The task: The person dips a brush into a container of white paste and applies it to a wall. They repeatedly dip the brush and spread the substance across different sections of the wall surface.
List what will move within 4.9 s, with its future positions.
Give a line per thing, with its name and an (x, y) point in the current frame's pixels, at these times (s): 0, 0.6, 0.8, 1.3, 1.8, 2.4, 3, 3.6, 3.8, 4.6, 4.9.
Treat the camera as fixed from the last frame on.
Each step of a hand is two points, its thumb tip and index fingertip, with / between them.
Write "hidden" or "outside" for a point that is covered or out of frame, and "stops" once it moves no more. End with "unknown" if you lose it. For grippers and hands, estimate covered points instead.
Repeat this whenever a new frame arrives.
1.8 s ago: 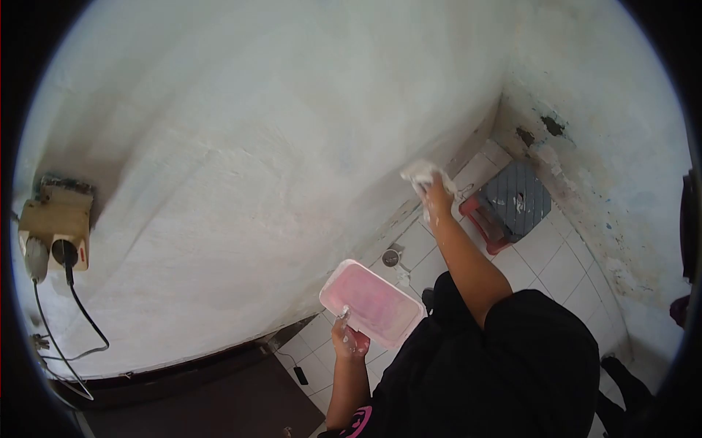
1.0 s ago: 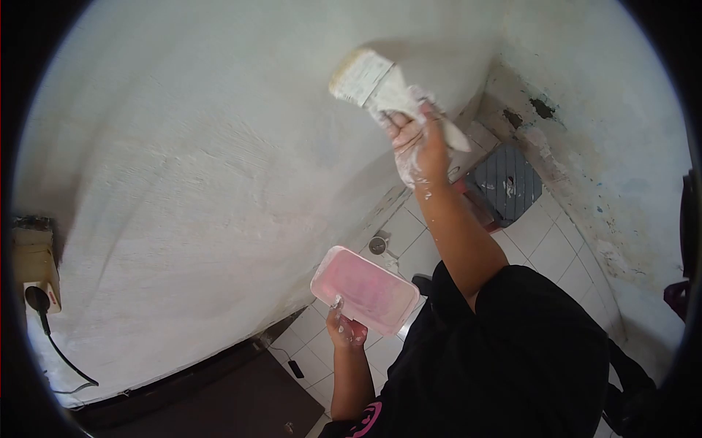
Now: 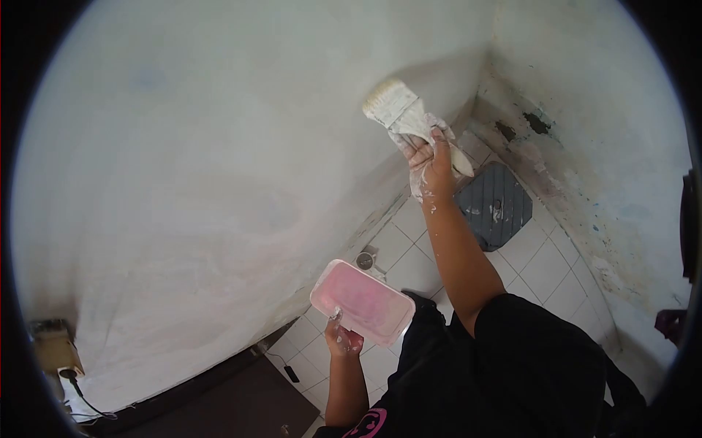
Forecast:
wide white paint brush: (408, 119) (429, 106) (427, 153) (438, 125) (434, 69) hidden (463, 57) outside (451, 83) hidden hidden
pink rectangular plastic container: (362, 301) (397, 260) (399, 258) (398, 248) (406, 247) (391, 314) (394, 292) (349, 338) (337, 354) (360, 336) (368, 330)
left hand: (339, 313)/(344, 294) (372, 275)/(374, 254) (372, 273)/(375, 250) (374, 260)/(372, 237) (383, 261)/(376, 238) (355, 332)/(365, 295) (358, 319)/(361, 277) (308, 361)/(317, 320) (298, 376)/(307, 335) unknown
right hand: (437, 129)/(429, 117) (448, 118)/(442, 108) (434, 149)/(430, 147) (453, 130)/(446, 126) (453, 89)/(445, 85) unknown

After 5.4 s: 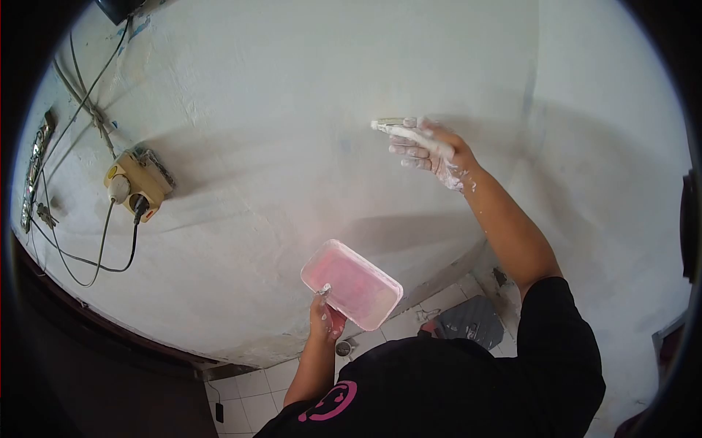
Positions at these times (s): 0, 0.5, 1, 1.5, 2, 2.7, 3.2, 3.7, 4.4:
wide white paint brush: (408, 131) (416, 81) (420, 139) (401, 218) (399, 174) (388, 223) (371, 271) (366, 263) (355, 247)
pink rectangular plastic container: (352, 285) (357, 280) (360, 286) (351, 299) (350, 285) (335, 312) (331, 332) (322, 341) (326, 329)
left hand: (327, 287)/(337, 273) (330, 282)/(341, 269) (337, 286)/(345, 275) (333, 302)/(340, 292) (334, 285)/(336, 276) (326, 319)/(329, 313) (321, 339)/(325, 332) (306, 345)/(313, 339) (306, 333)/(315, 329)
right hand: (420, 119)/(399, 125) (419, 99)/(414, 91) (424, 142)/(417, 136) (401, 230)/(398, 228) (404, 183)/(399, 184) (390, 229)/(388, 237) (370, 273)/(372, 280) (365, 262)/(367, 269) (360, 255)/(361, 261)

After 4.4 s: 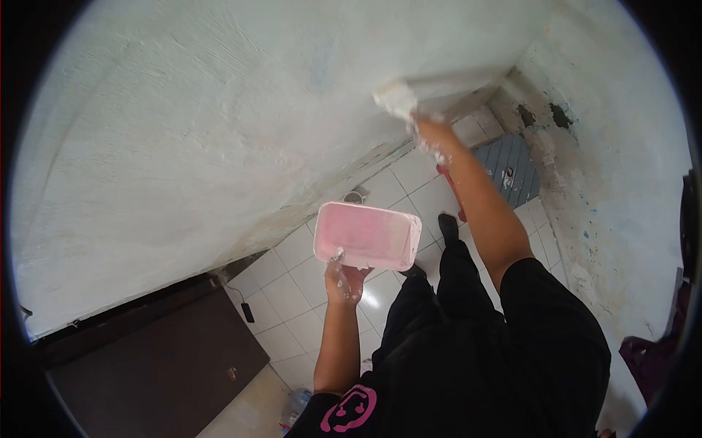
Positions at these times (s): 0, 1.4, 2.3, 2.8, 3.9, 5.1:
wide white paint brush: (399, 102) (385, 75) (389, 68) (403, 105) (404, 123) (408, 117)
pink rectangular plastic container: (367, 235) (365, 222) (331, 242) (350, 248) (340, 236) (358, 210)
left hand: (340, 250)/(349, 235) (353, 244)/(349, 235) (308, 261)/(317, 248) (326, 261)/(332, 251) (319, 253)/(322, 242) (341, 232)/(342, 224)
right hand: (409, 115)/(409, 123) (397, 87)/(392, 85) (388, 77)/(406, 92) (396, 112)/(412, 112) (399, 127)/(413, 126) (405, 129)/(419, 119)

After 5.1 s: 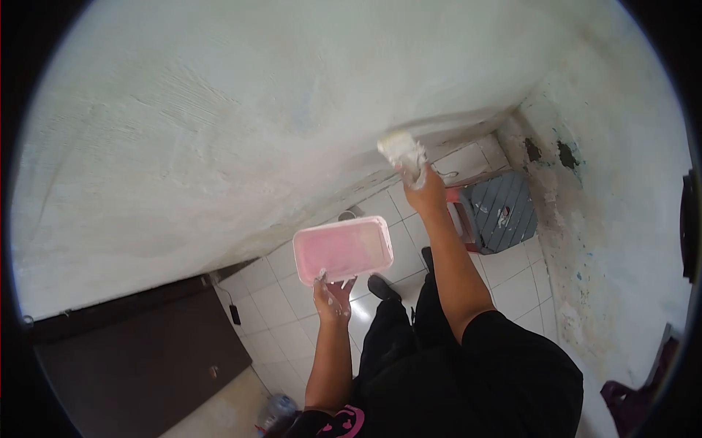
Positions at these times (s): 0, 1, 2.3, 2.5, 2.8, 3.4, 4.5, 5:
wide white paint brush: (406, 154) (422, 128) (429, 148) (443, 125) (426, 138) (446, 138) (417, 120) (404, 102)
pink rectangular plastic container: (342, 250) (330, 260) (342, 262) (343, 264) (337, 262) (334, 269) (343, 273) (347, 273)
left hand: (321, 273)/(326, 260) (319, 296)/(314, 274) (334, 302)/(318, 276) (339, 302)/(323, 276) (329, 300)/(319, 273) (312, 294)/(313, 268) (315, 295)/(323, 270) (321, 302)/(326, 274)
right hand: (401, 169)/(418, 157) (441, 129)/(417, 143) (436, 138)/(417, 159) (461, 114)/(434, 143) (440, 134)/(421, 150) (457, 138)/(449, 145) (424, 129)/(424, 134) (408, 121)/(401, 122)

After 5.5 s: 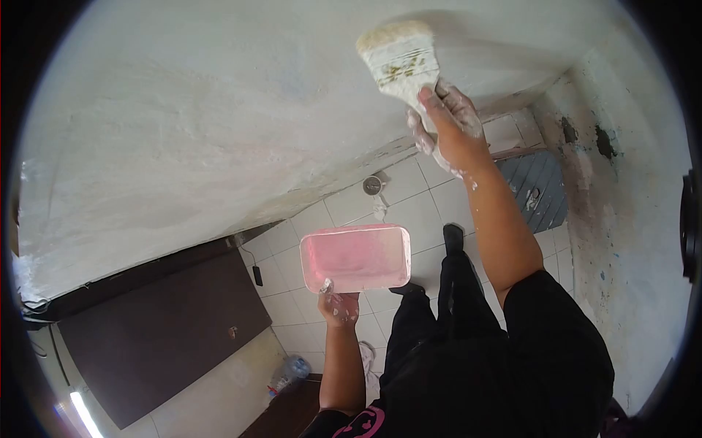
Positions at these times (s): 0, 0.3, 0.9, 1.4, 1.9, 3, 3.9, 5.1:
wide white paint brush: (407, 72) (420, 140) (439, 96) outside (415, 85) outside hidden (505, 121)
pink rectangular plastic container: (355, 258) (351, 257) (327, 268) (327, 279) (331, 255) (333, 263) (328, 257) (345, 251)
left hand: (324, 282)/(330, 259) (322, 276)/(330, 254) (302, 295)/(311, 269) (300, 313)/(308, 277) (306, 287)/(313, 259) (308, 309)/(308, 268) (310, 299)/(312, 264) (316, 270)/(326, 248)
right hand: (415, 91)/(403, 97) (415, 149)/(421, 155) (429, 99)/(430, 109) outside (420, 93)/(416, 111) (534, 1)/(501, 6) outside (514, 142)/(521, 147)

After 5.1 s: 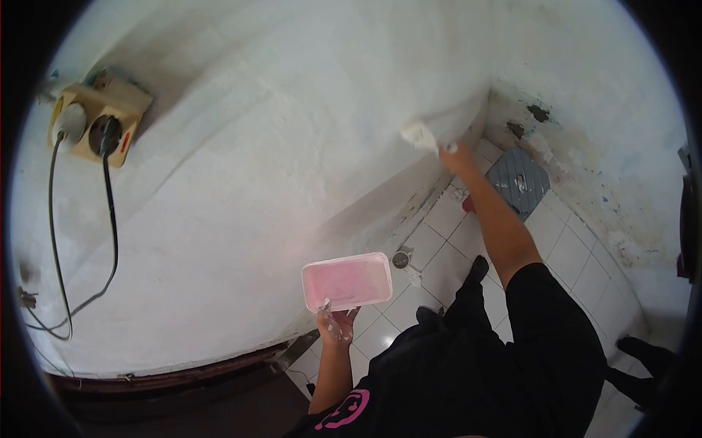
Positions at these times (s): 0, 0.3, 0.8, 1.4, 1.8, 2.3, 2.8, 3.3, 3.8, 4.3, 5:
wide white paint brush: (422, 137) (403, 108) (412, 182) (373, 157) (287, 66) (352, 116) (390, 152) (342, 59) (357, 118) (391, 171) (392, 182)
pink rectangular plastic container: (347, 281) (349, 279) (344, 278) (325, 268) (321, 271) (327, 276) (334, 286) (342, 279) (335, 272) (336, 270) (325, 279)
left hand: (326, 301)/(333, 287) (327, 302)/(335, 286) (325, 302)/(330, 287) (312, 304)/(317, 281) (308, 310)/(312, 285) (313, 307)/(315, 287) (315, 314)/(318, 293) (320, 304)/(326, 287) (320, 301)/(323, 284) (323, 299)/(324, 284) (318, 312)/(316, 297)
right hand: (436, 145)/(449, 147) (418, 115)/(440, 107) (420, 190)/(430, 188) (382, 163)/(386, 172) (320, 80)/(330, 99) (367, 134)/(378, 142) (401, 160)/(407, 172) (368, 79)/(382, 91) (379, 140)/(387, 133) (401, 184)/(404, 181) (398, 191)/(402, 190)

